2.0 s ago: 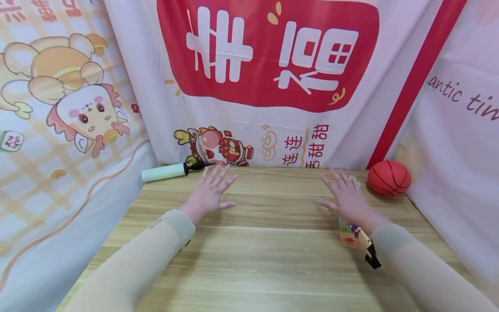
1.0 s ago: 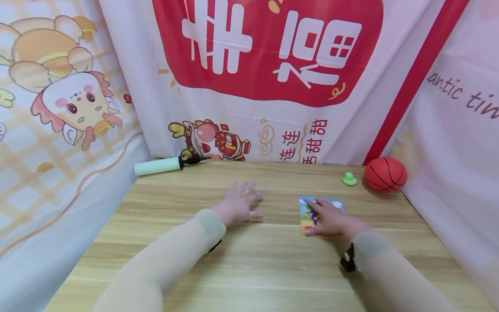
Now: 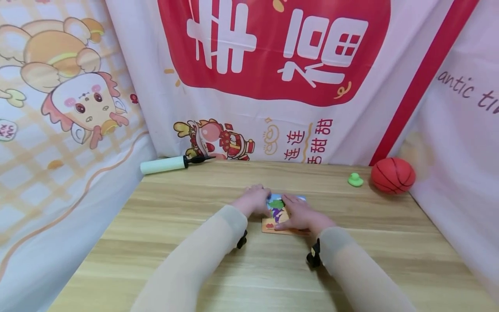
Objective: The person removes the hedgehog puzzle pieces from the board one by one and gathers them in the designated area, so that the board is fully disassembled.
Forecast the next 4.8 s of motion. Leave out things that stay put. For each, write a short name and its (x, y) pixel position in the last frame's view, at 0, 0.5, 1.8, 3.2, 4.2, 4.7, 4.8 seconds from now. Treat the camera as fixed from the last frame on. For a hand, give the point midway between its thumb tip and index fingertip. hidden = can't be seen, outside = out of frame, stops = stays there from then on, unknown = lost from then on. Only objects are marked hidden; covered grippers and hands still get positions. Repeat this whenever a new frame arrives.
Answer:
blue and green corner puzzle piece: (271, 200) (272, 200) (272, 201) (201, 192) stops
left hand: (268, 205) (268, 201) (268, 200) (196, 185) (275, 201) stops

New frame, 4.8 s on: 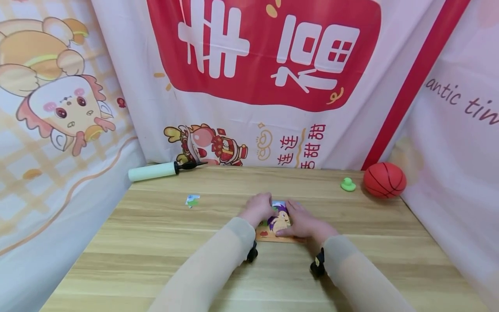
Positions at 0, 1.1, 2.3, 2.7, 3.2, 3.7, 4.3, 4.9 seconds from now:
green and purple puzzle piece: (277, 207) (274, 202) (219, 201) stops
blue, white and pink corner puzzle piece: hidden hidden hidden hidden hidden (291, 208) (293, 209) (262, 193)
left hand: (271, 210) (263, 199) (212, 193) (255, 198) (283, 215) (284, 214) (283, 212) (256, 197)
right hand: (277, 215) (277, 214) (278, 215) (278, 214) (277, 215) (284, 215) (287, 215) unknown

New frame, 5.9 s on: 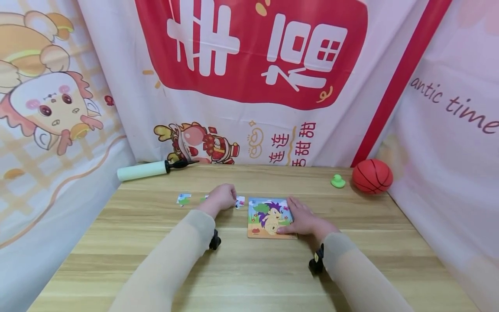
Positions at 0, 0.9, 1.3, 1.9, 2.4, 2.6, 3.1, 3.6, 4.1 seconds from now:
purple and yellow-green edge puzzle piece: (256, 217) (256, 217) (256, 217) (257, 218) (257, 217) (257, 217) (257, 216) (250, 209) (192, 207)
left hand: (233, 200) (252, 215) (252, 215) (253, 214) (252, 210) (251, 209) (251, 209) (241, 200) (185, 202)
right hand: (278, 212) (266, 223) (262, 237) stops

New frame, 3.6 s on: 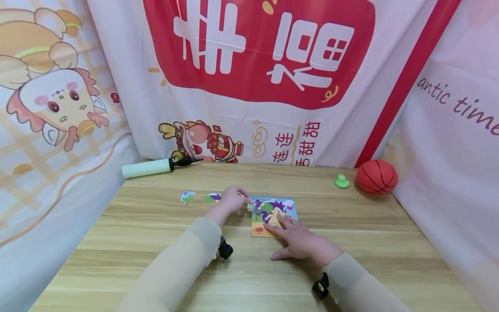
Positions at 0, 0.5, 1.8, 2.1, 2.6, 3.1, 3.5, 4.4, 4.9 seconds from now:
purple and yellow-green edge puzzle piece: (254, 207) (197, 204) (180, 220) stops
left hand: (245, 198) (189, 200) (197, 200) (235, 201) (268, 214) (269, 215) (268, 216) (268, 211) (267, 205)

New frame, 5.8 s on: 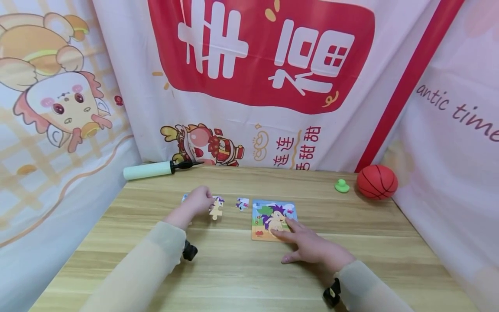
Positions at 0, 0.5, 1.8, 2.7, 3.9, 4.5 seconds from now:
cream hedgehog-face puzzle piece: (216, 210) (208, 222) hidden (211, 223) stops
left hand: (209, 201) (201, 213) (250, 215) (280, 219) (280, 218) (279, 215)

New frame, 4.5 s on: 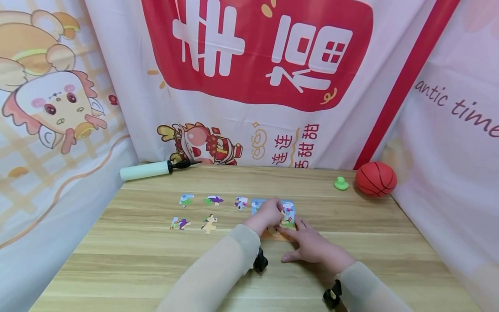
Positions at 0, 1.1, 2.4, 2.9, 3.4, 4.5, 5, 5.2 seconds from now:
green and cream edge puzzle piece: (287, 219) (282, 215) (237, 226) stops
orange corner puzzle piece with red leaf: (259, 233) (259, 233) (259, 233) (259, 233) (259, 233) (260, 231) (256, 225) (245, 218)
left hand: (278, 214) (273, 208) (230, 217) (247, 218) (255, 229) (256, 227) (248, 215) (238, 210)

